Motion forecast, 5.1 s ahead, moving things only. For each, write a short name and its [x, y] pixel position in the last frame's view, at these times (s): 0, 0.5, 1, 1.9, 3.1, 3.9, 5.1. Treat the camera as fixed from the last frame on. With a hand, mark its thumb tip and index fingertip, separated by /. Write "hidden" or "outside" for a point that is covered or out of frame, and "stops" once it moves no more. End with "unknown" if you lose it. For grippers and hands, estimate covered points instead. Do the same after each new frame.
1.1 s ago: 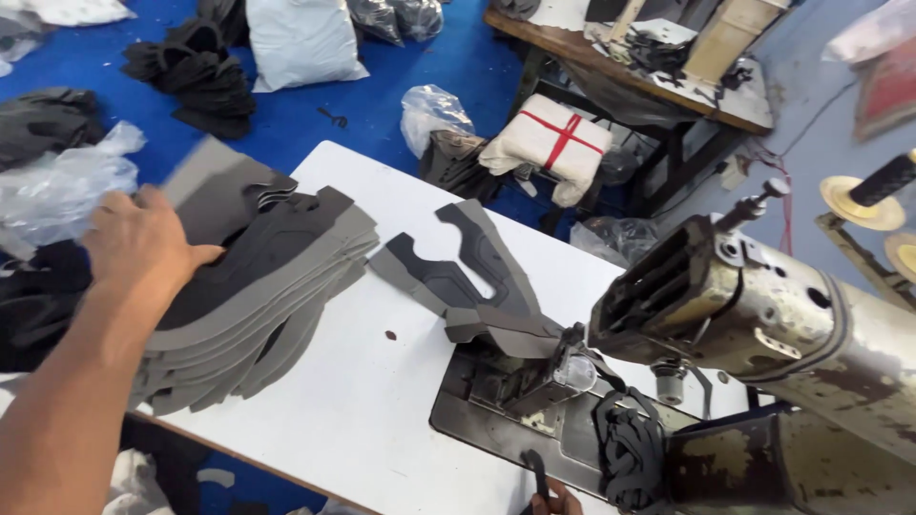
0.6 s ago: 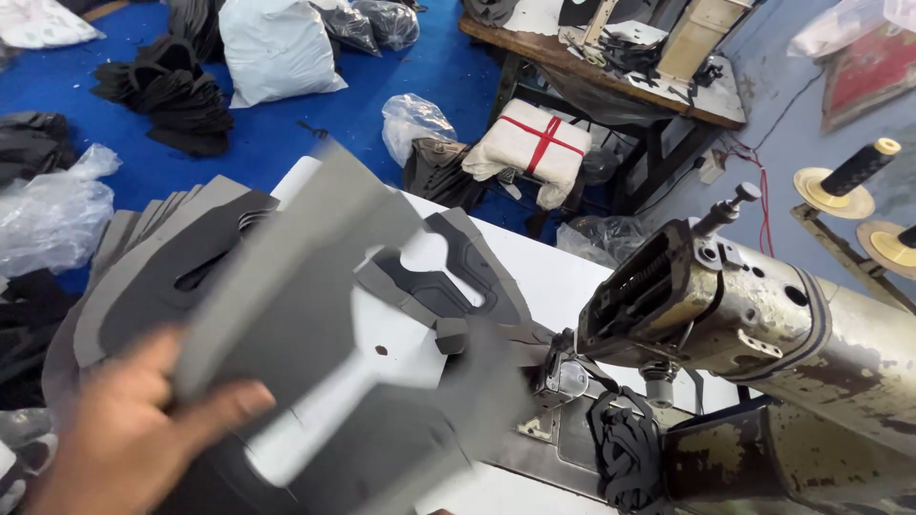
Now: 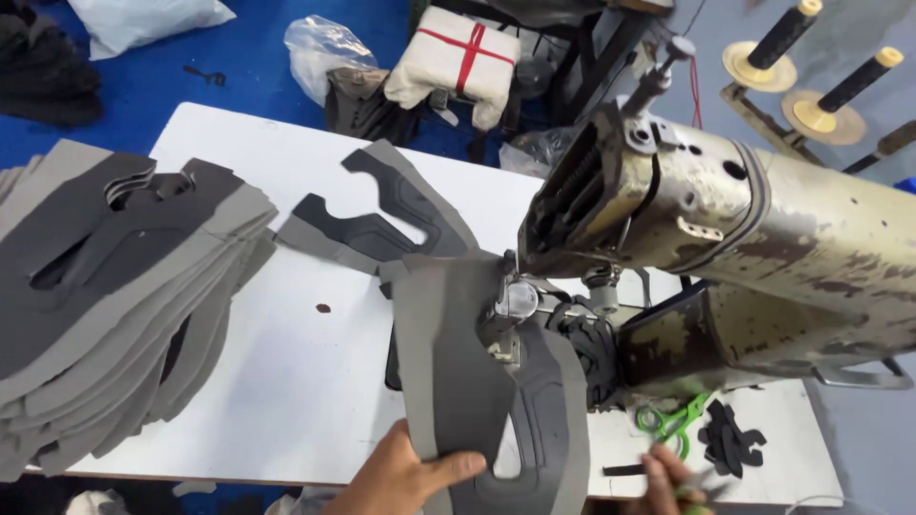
grey and black shoe upper: [469, 383] [458, 376] [461, 377] [468, 380] [468, 386] [474, 393] [442, 330]
green-handled thread snips: [697, 495] [574, 419] [552, 415] [565, 416] [557, 411] [557, 421] [523, 356]
small black fabric strip: [624, 469] [501, 432] [489, 436] hidden hidden hidden hidden
left hand: [478, 457]/[476, 427] [468, 425]/[465, 438] [476, 437]/[466, 442] [476, 446]/[470, 424] [478, 460]/[470, 428] [473, 450]/[470, 432] [492, 302]/[500, 294]
right hand: [651, 461]/[652, 448] [521, 420]/[533, 390] [495, 414]/[507, 387] [516, 405]/[524, 380] [514, 409]/[521, 370] [499, 411]/[512, 392] [482, 346]/[478, 362]

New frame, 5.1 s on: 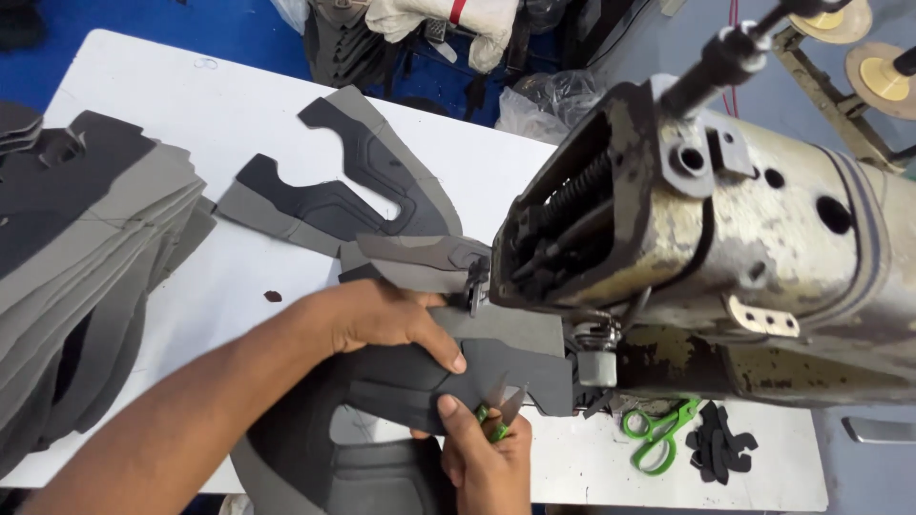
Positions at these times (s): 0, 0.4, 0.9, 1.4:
grey and black shoe upper: [398, 383] [397, 341] [393, 334] [398, 374]
green-handled thread snips: [498, 413] [475, 389] [474, 376] [513, 366]
left hand: [459, 363]/[474, 336] [444, 332]/[443, 326] [445, 324]/[448, 321] [453, 327]/[459, 312]
right hand: [448, 399]/[443, 417] [427, 364]/[419, 374] [432, 353]/[420, 370] [473, 352]/[475, 371]

